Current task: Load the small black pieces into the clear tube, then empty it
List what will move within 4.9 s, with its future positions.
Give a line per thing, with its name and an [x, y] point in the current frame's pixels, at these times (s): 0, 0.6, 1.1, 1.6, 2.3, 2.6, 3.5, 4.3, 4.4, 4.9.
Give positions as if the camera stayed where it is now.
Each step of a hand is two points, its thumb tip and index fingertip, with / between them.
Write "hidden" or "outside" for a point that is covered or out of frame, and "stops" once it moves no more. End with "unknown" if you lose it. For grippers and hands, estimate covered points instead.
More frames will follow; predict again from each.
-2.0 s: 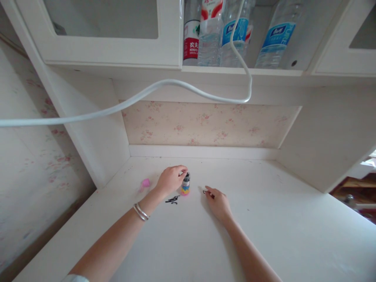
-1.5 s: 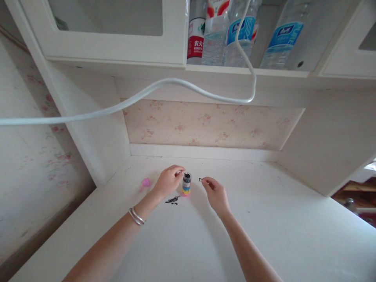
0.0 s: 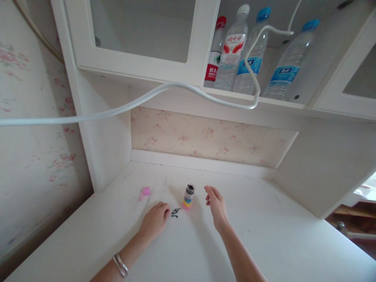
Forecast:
small black hair tie: [172, 212] [169, 210] [166, 205] [168, 207] [188, 183] [195, 189] hidden hidden hidden hidden
left hand: [168, 211]/[170, 215] [168, 206]/[168, 207] [166, 206]/[167, 203] [166, 204]/[167, 203] [183, 181]/[184, 182] [192, 184]/[193, 186] [192, 183]/[193, 181] [187, 183]/[191, 182] [181, 184]/[185, 183] [168, 210]/[169, 205]
right hand: [208, 189]/[203, 190] [202, 223]/[198, 233] [200, 226]/[196, 235] [179, 219]/[176, 222] [181, 219]/[177, 222] [182, 219]/[178, 223] [182, 220]/[178, 223] [185, 217]/[180, 219] stops

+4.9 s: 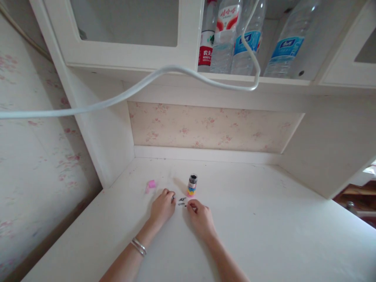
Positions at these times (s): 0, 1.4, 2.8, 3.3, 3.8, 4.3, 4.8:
small black hair tie: [186, 206] [187, 206] [186, 208] [198, 185] [193, 173] [193, 175] hidden
left hand: [174, 199]/[175, 195] [171, 198]/[172, 196] [173, 199]/[174, 200] [174, 200]/[176, 202] stops
right hand: [190, 205]/[187, 206] [190, 207]/[187, 204] [189, 206]/[186, 206] [201, 187]/[198, 187] [196, 174]/[195, 176] [196, 175]/[194, 174] [195, 174]/[193, 168]

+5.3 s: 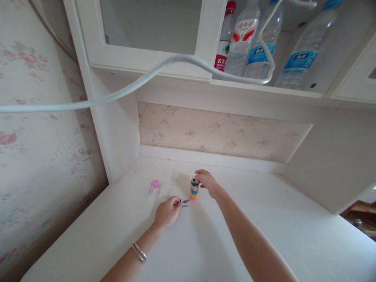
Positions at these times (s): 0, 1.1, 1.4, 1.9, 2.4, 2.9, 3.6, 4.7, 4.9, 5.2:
small black hair tie: [180, 201] [179, 197] [190, 182] [199, 179] hidden hidden hidden hidden hidden hidden
small black hair tie: [186, 201] [186, 201] [186, 201] [186, 201] [186, 201] [186, 203] [199, 202] [201, 175] [200, 174] [197, 177]
left hand: [180, 203]/[181, 204] [178, 198]/[179, 198] [188, 183]/[190, 182] [197, 178]/[199, 179] [191, 176]/[193, 177] [182, 207]/[183, 207] [179, 202]/[181, 205] stops
right hand: [197, 180]/[194, 174] [208, 179]/[205, 179] [206, 207]/[204, 206] [206, 211]/[201, 210] [196, 214]/[192, 209] [190, 205]/[188, 208] [203, 203]/[200, 205] [202, 176]/[200, 177] [201, 176]/[198, 175] [200, 178]/[195, 176]

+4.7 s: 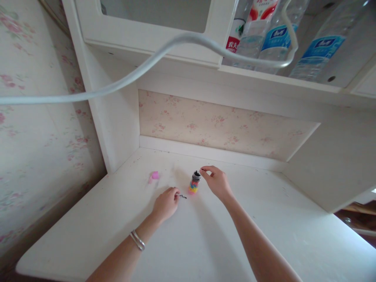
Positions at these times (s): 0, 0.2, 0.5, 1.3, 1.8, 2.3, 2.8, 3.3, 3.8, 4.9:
small black hair tie: [180, 196] [181, 196] [181, 196] [181, 194] [199, 170] [201, 172] [199, 175] hidden hidden hidden
left hand: [177, 196]/[180, 195] [177, 196]/[180, 195] [177, 196]/[180, 195] [177, 193]/[181, 195] [197, 170]/[198, 170] [200, 170]/[200, 172] [203, 177]/[202, 174] [201, 181]/[200, 178] [201, 178]/[201, 176] [182, 198]/[184, 201]
right hand: [202, 170]/[200, 171] [202, 170]/[198, 169] [200, 172]/[195, 170] [207, 175]/[203, 174] [206, 204]/[200, 203] [206, 206]/[199, 205] [206, 206]/[200, 205] [205, 206]/[200, 205] [205, 206]/[200, 206] [204, 206]/[199, 209]

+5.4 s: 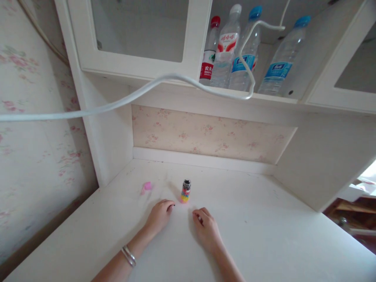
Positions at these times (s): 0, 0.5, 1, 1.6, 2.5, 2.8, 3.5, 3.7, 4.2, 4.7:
small black hair tie: [174, 205] [179, 207] [182, 212] [185, 219] [193, 179] [189, 180] hidden hidden hidden hidden
left hand: [172, 205]/[177, 204] [177, 207]/[182, 207] [181, 214]/[183, 217] [182, 216]/[186, 216] [181, 218]/[185, 215] [178, 209]/[183, 206] [187, 203]/[192, 198] [186, 202]/[192, 198] [179, 204]/[186, 204] [152, 184]/[153, 180]
right hand: [196, 213]/[192, 215] [195, 214]/[190, 214] [193, 216]/[189, 213] [187, 221]/[185, 220] [196, 182]/[194, 182] [192, 180]/[188, 181] [188, 183]/[185, 177] [187, 181]/[186, 175] [186, 185]/[188, 176] [181, 199]/[183, 196]

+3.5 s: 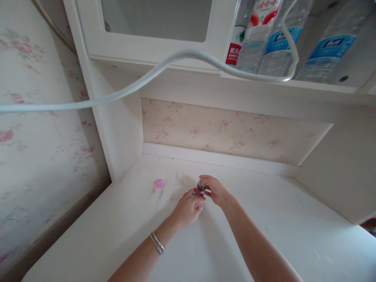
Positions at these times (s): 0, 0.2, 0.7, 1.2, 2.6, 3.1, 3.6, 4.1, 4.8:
clear tube of colorful hair ties: [200, 193] [199, 193] [199, 192] [200, 194] [196, 217] [198, 222] [197, 224] [196, 226] [203, 269]
pink cap: [159, 184] [159, 184] [159, 184] [161, 181] [193, 200] [197, 200] [193, 204] [188, 207] [194, 227]
left hand: [201, 206]/[207, 201] [201, 205]/[207, 201] [193, 206]/[201, 206] [163, 183]/[164, 179] [194, 204]/[195, 191] [190, 201]/[194, 190] [190, 202]/[190, 189] [196, 207]/[193, 191] [211, 232]/[205, 225]
right hand: [203, 185]/[199, 177] [202, 183]/[200, 175] [202, 188]/[203, 177] [195, 201]/[196, 197] [194, 228]/[193, 225] [194, 228]/[194, 226] unknown

